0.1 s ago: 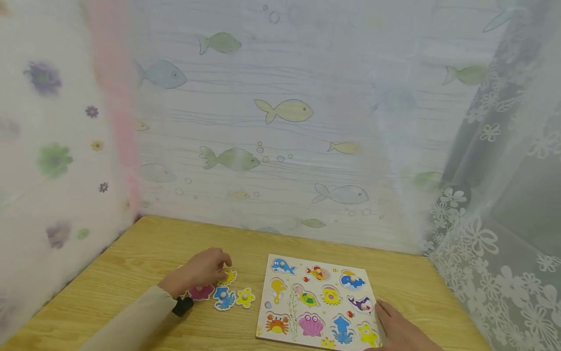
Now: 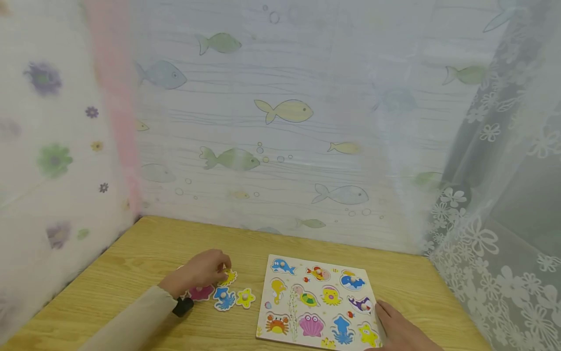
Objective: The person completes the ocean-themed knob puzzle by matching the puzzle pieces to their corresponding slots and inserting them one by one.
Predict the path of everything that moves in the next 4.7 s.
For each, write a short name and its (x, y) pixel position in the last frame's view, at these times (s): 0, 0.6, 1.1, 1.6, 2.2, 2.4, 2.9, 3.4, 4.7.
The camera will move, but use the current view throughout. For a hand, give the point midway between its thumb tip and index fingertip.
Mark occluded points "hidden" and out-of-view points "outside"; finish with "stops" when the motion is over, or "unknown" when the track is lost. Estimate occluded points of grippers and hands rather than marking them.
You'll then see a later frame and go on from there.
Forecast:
yellow spiky pufferfish puzzle piece: (229, 277) (229, 277) (232, 276) (247, 277) (267, 282) (274, 284) (290, 288) (313, 296) (333, 297)
left hand: (226, 273) (226, 275) (230, 273) (244, 273) (264, 278) (271, 279) (288, 283) (311, 290) (331, 296)

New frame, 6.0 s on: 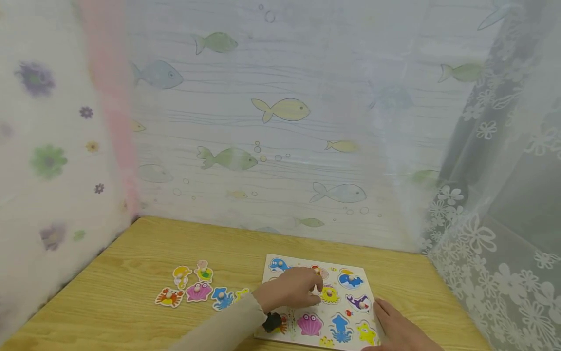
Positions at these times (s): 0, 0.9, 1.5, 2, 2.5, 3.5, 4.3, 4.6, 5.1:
green turtle puzzle piece: (203, 271) (203, 271) (203, 271) (203, 271) (203, 271) (208, 274) (220, 274) (230, 277) (254, 284)
left hand: (317, 297) (259, 282) (229, 272) (212, 267) (206, 267) (205, 270) (216, 270) (225, 274) (251, 280)

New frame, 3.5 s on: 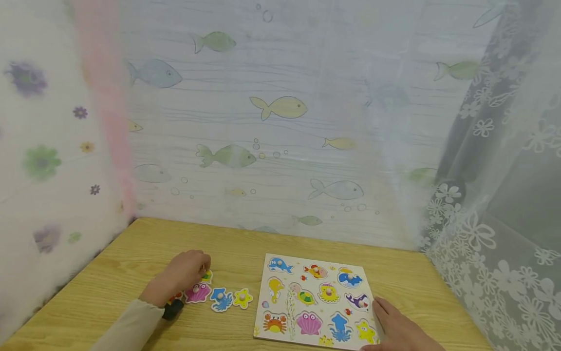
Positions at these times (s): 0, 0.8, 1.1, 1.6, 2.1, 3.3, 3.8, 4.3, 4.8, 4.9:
green turtle puzzle piece: (206, 275) (218, 275) (229, 277) (253, 284) (282, 289) (303, 295) (307, 296) stops
left hand: (203, 270) (215, 270) (224, 275) (250, 280) (278, 287) (298, 293) (301, 293) stops

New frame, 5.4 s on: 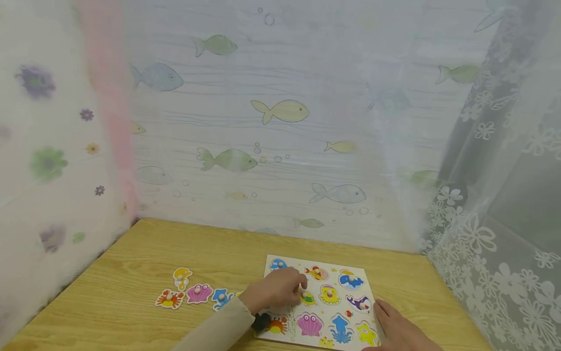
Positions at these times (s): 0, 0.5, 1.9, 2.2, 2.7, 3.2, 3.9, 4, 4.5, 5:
yellow seahorse puzzle piece: (181, 278) (181, 278) (181, 278) (181, 278) (184, 280) (184, 280) (203, 276) (209, 277) (232, 279) (252, 284)
left hand: (301, 296) (277, 290) (192, 273) (187, 275) (184, 278) (183, 278) (201, 273) (207, 273) (229, 275) (249, 281)

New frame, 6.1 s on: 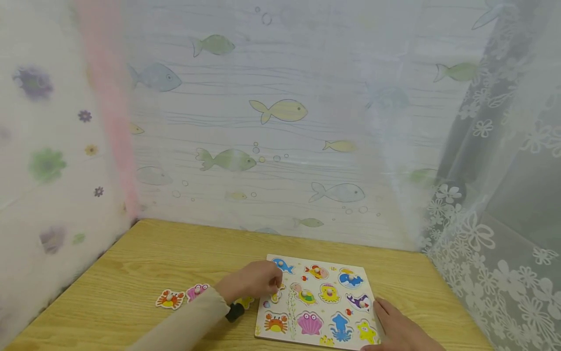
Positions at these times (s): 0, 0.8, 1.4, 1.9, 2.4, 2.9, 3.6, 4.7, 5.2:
yellow starfish puzzle piece: (246, 302) (246, 302) (246, 302) (246, 302) (246, 302) (246, 301) (249, 300) (288, 303) (320, 309)
left hand: (275, 289) (276, 290) (260, 285) (249, 294) (244, 297) (245, 298) (246, 298) (285, 299) (316, 306)

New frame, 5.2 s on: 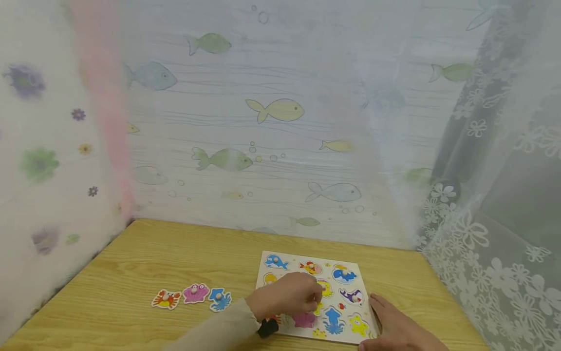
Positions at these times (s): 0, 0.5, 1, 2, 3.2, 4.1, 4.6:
yellow starfish puzzle piece: (317, 308) (344, 320) (355, 324) (361, 328) (359, 327) stops
left hand: (314, 306) (340, 317) (351, 320) (358, 323) (352, 322) (284, 307) (242, 298)

